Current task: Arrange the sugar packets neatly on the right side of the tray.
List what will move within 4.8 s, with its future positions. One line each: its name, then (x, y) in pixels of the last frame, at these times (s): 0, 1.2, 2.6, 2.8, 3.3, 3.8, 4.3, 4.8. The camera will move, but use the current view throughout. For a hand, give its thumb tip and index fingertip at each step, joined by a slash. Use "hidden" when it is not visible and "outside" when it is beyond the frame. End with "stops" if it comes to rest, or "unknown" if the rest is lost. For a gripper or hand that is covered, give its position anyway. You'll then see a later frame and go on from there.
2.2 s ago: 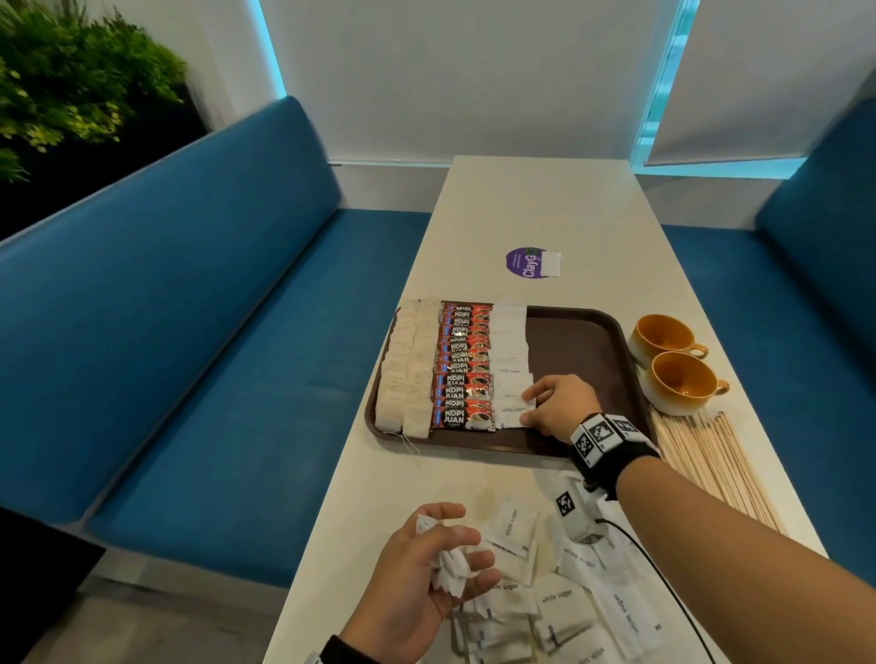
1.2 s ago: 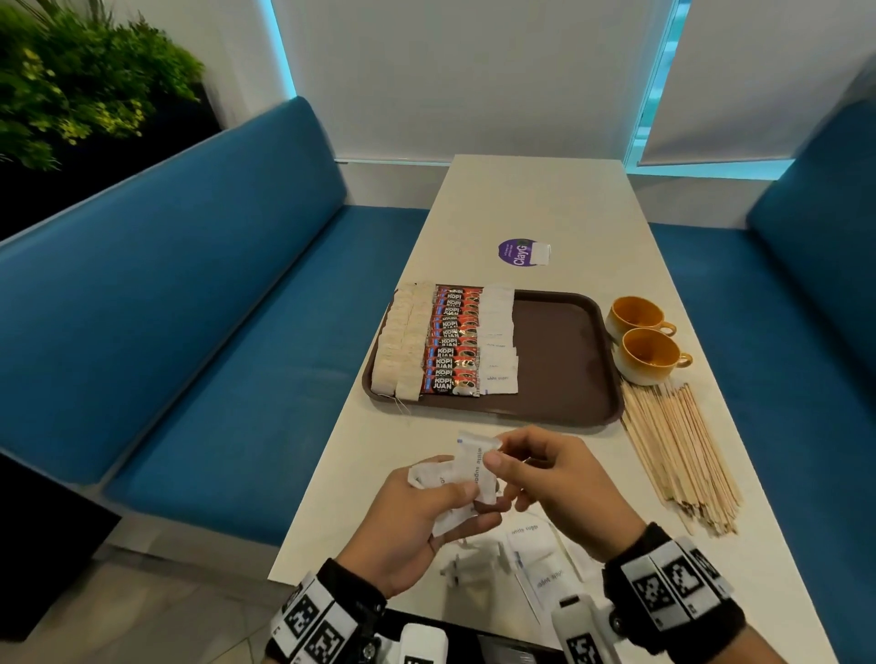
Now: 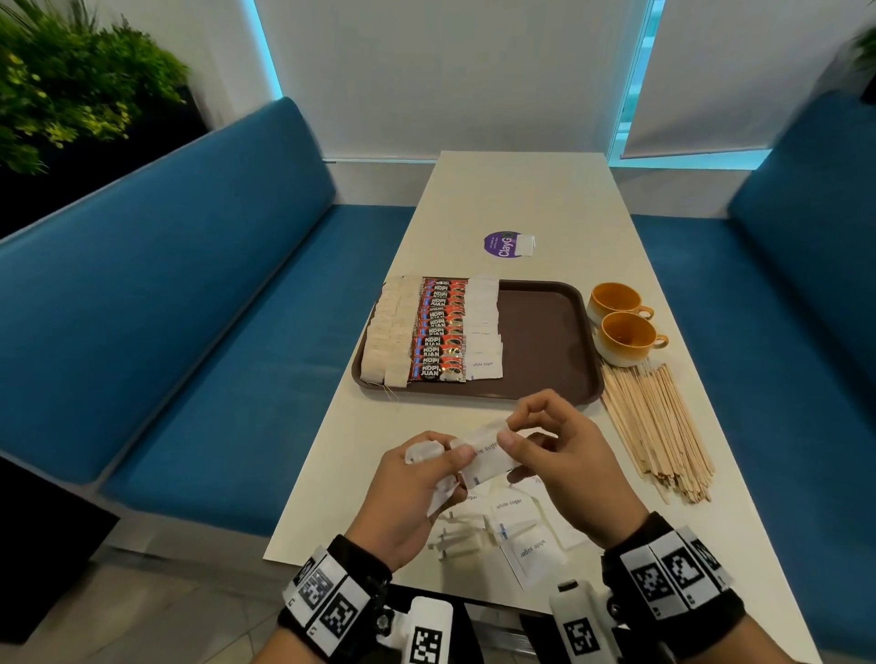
white sugar packet: (489, 452) (475, 435) (484, 369) stops
white sugar packet: hidden hidden (425, 466) (422, 462) (424, 459) (451, 436) (473, 456) (492, 444)
white sugar packet: hidden hidden hidden hidden hidden (402, 442) (415, 452) (424, 449)
left hand: (471, 453)/(461, 455) (464, 439)/(455, 437) (425, 481)/(445, 451) (428, 474)/(445, 448) (428, 469)/(447, 447) (445, 440)/(448, 433) (455, 434)/(469, 445) (468, 459)/(471, 449)
right hand: (502, 435)/(512, 429) (497, 456)/(493, 415) (491, 376)/(486, 361) (487, 380)/(485, 369) (483, 381)/(485, 369) (469, 396)/(470, 394) (495, 459)/(504, 449) (507, 465)/(505, 420)

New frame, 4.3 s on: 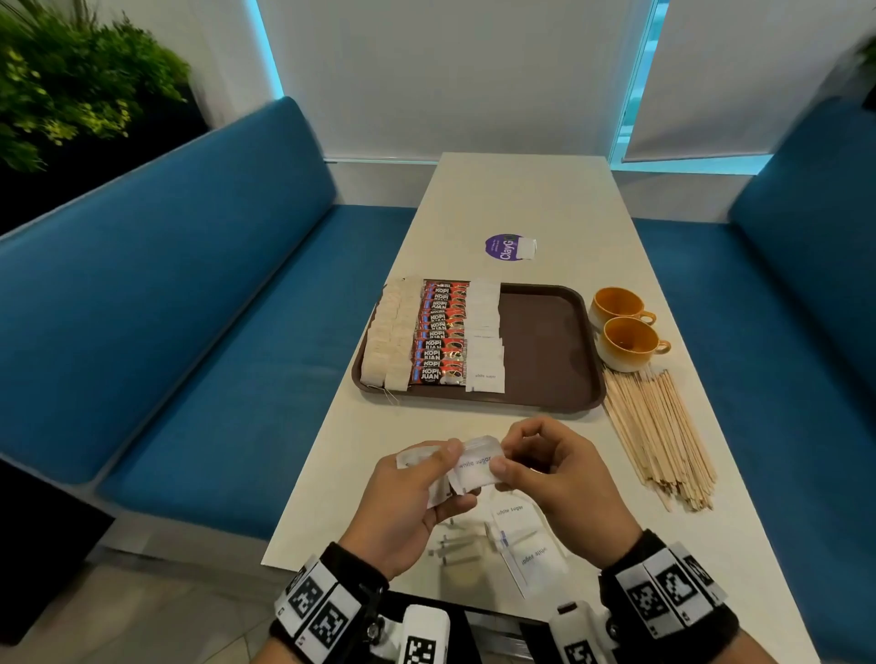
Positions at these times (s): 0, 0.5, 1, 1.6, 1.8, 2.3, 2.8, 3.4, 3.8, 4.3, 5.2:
white sugar packet: (475, 463) (494, 451) (485, 464) (477, 439) (478, 422) (484, 378) stops
white sugar packet: hidden hidden hidden hidden hidden (413, 464) (410, 465) (445, 442) (476, 452) (485, 451) (488, 441)
white sugar packet: (416, 459) (425, 455) (419, 453) (412, 449) (405, 444) hidden hidden (402, 450) (411, 455) (418, 449) (421, 453)
left hand: (457, 441)/(471, 451) (469, 466)/(472, 455) (458, 440)/(459, 460) (458, 463)/(449, 451) (445, 452)/(441, 440) (419, 476)/(451, 447) (415, 478)/(442, 448) (448, 454)/(450, 443) (466, 454)/(460, 448) (452, 436)/(457, 444) (470, 473)/(465, 425)
right hand: (497, 466)/(506, 456) (509, 472)/(507, 426) (502, 486)/(493, 436) (493, 466)/(489, 435) (491, 443)/(489, 422) (496, 381)/(491, 377) (486, 388)/(485, 385) (471, 401)/(470, 402) (491, 469)/(493, 438) (503, 459)/(498, 439) (507, 464)/(501, 420)

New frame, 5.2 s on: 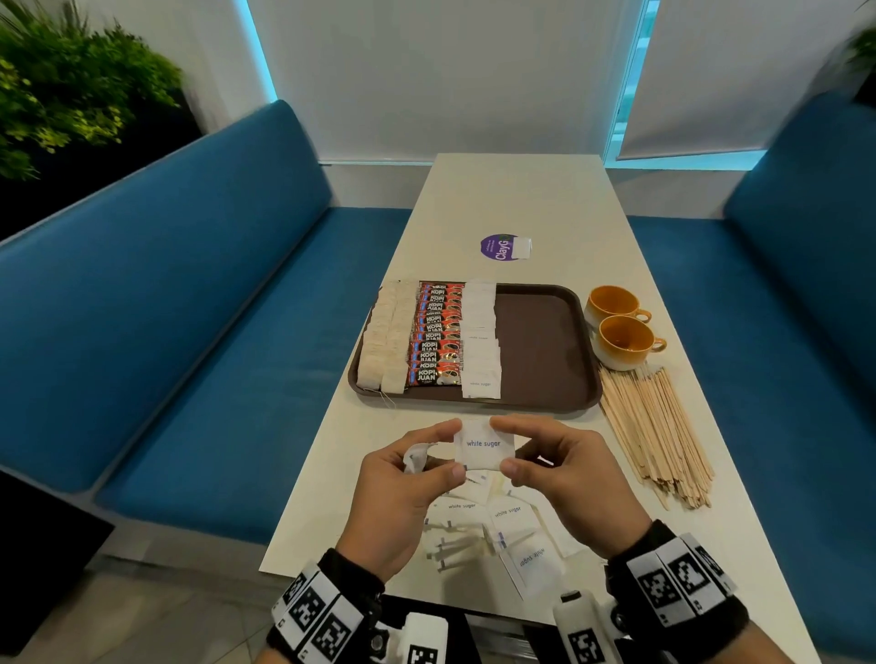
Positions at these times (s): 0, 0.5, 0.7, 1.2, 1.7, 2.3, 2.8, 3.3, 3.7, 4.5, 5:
white sugar packet: (483, 444) (484, 432) (488, 413) (486, 379) (478, 383) stops
white sugar packet: (416, 457) (420, 450) (403, 441) (394, 460) (404, 461) (416, 457) (434, 447) (472, 454) (478, 454) (476, 438) (482, 425)
left hand: (465, 476)/(460, 428) (466, 458)/(459, 412) (432, 463)/(442, 422) (412, 463)/(416, 446) (424, 460)/(421, 445) (417, 462)/(424, 462) (439, 457)/(431, 447) (453, 450)/(453, 435) (466, 474)/(457, 459) (462, 454)/(462, 429) (454, 435)/(455, 421)
right hand: (503, 467)/(496, 422) (501, 456)/(494, 427) (503, 432)/(497, 409) (495, 388)/(492, 379) (480, 389)/(479, 390) (472, 389)/(477, 390) (435, 411)/(445, 412) (494, 447)/(505, 432) (489, 459)/(485, 441) (493, 454)/(490, 417) (501, 444)/(499, 408)

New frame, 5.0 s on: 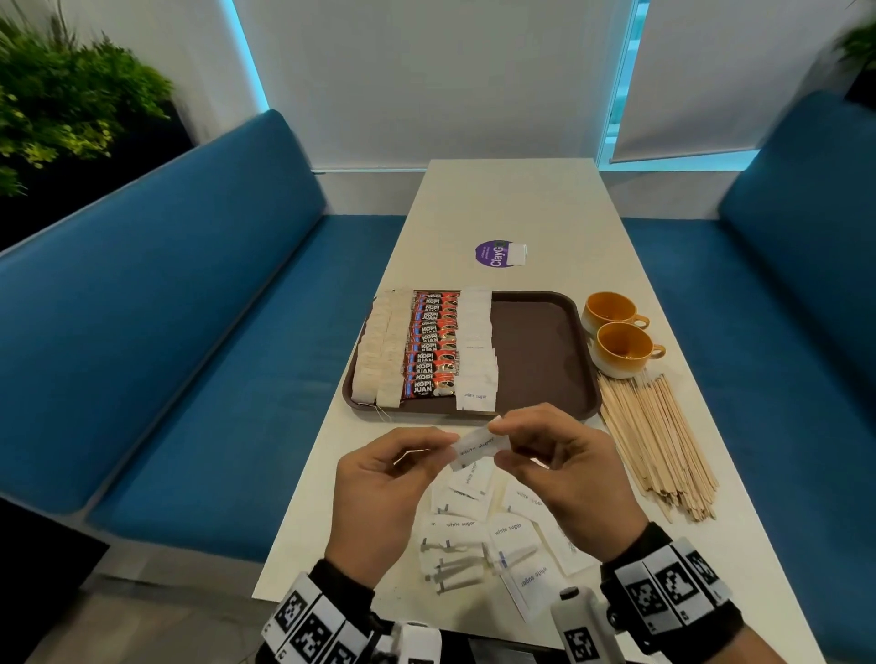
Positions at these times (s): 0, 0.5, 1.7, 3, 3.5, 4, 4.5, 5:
white sugar packet: (478, 445) (470, 453) (481, 406) (474, 393) stops
left hand: (450, 455)/(450, 441) (464, 459)/(465, 452) (456, 429)/(456, 395) (478, 426)/(467, 400) (474, 422)/(459, 391) (450, 415)/(439, 390) (456, 555)/(465, 525) (447, 559)/(466, 535)
right hand: (499, 463)/(495, 427) (491, 453)/(491, 446) (497, 414)/(495, 400) (487, 405)/(496, 394) (493, 392)/(498, 369) (498, 393)/(509, 367) (542, 530)/(531, 518) (507, 560)/(500, 528)

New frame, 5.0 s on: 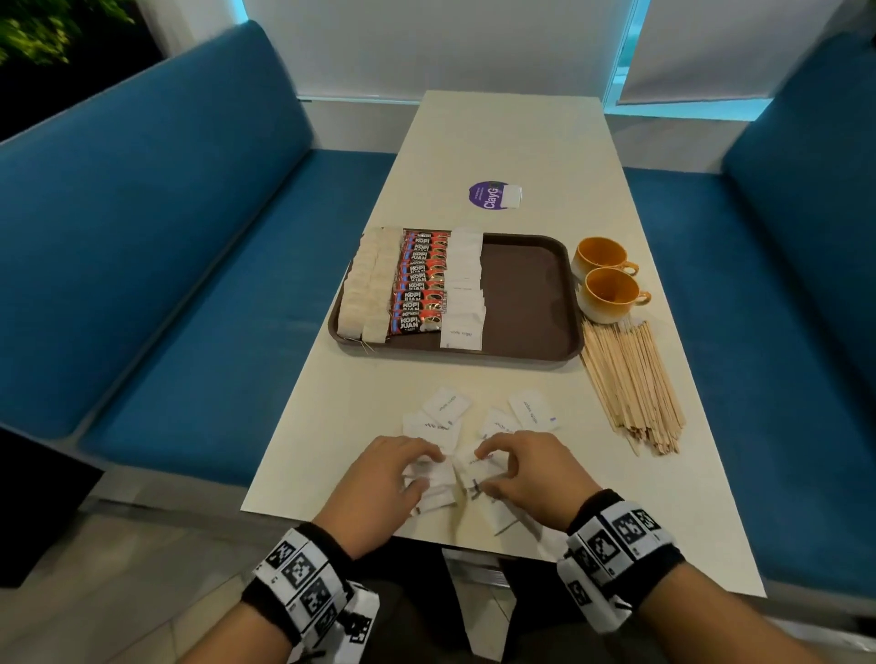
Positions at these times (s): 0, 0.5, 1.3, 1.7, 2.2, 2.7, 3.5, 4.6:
bunch of white sugar packets: (433, 482) (424, 485) (424, 485) (424, 485) (424, 485) (419, 432) (390, 409) (437, 431)
white sugar packet: (532, 412) (497, 432) (508, 427) (500, 426) (499, 428) (482, 392) (462, 406) hidden
left hand: (425, 479)/(445, 459) (416, 435)/(409, 425) (419, 451)/(414, 432) (419, 431)/(422, 425) (416, 430)/(410, 420) (408, 411)/(417, 401) (386, 396)/(393, 385) (452, 417)/(451, 406)
right hand: (482, 483)/(477, 454) (498, 417)/(505, 424) (518, 423)/(511, 415) (499, 443)/(499, 418) (496, 439)/(493, 418) (472, 412)/(471, 386) (461, 425)/(455, 388) (491, 398)/(493, 368)

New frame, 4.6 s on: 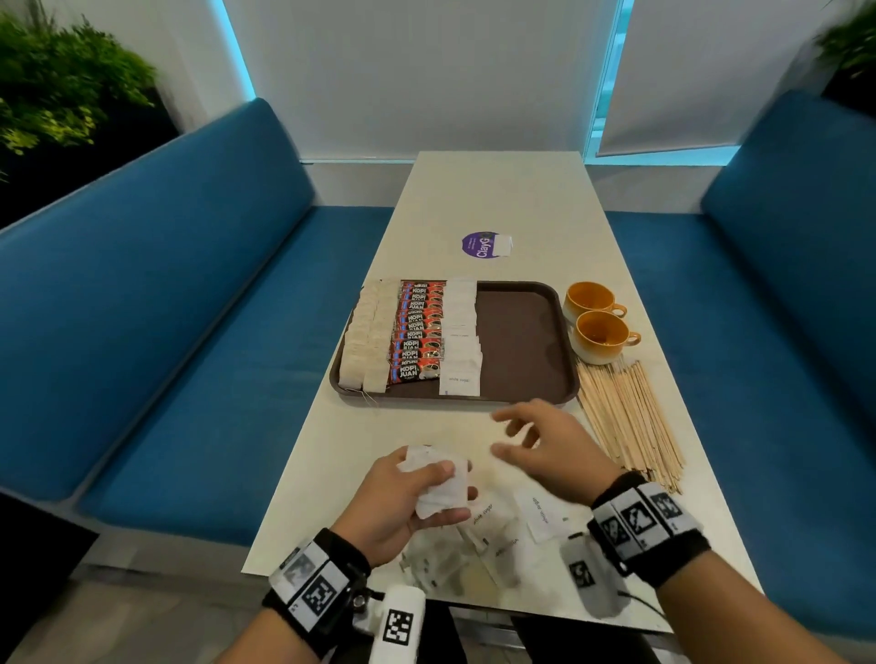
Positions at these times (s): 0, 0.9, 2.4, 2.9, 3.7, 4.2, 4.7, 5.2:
bunch of white sugar packets: (438, 482) (421, 532) (400, 477) (442, 491) (449, 540) (455, 496) stops
small bunch of white sugar packets: (490, 523) (490, 523) (484, 458) (462, 477) hidden hidden hidden hidden
few white sugar packets: (512, 559) (512, 559) (512, 559) (512, 559) (517, 532) (499, 531) (504, 528) (502, 541)
left hand: (452, 467)/(451, 455) (429, 540)/(418, 509) (415, 467)/(410, 454) (462, 500)/(465, 436) (453, 579)/(451, 522) (463, 518)/(445, 485) (442, 525)/(445, 504) (456, 479)/(449, 459)
right hand: (490, 446)/(490, 415) (507, 473)/(509, 459) (483, 470)/(491, 453) (456, 487)/(469, 454) (520, 560)/(517, 480) (506, 543)/(512, 493) (517, 530)/(521, 496) (506, 549)/(484, 506)

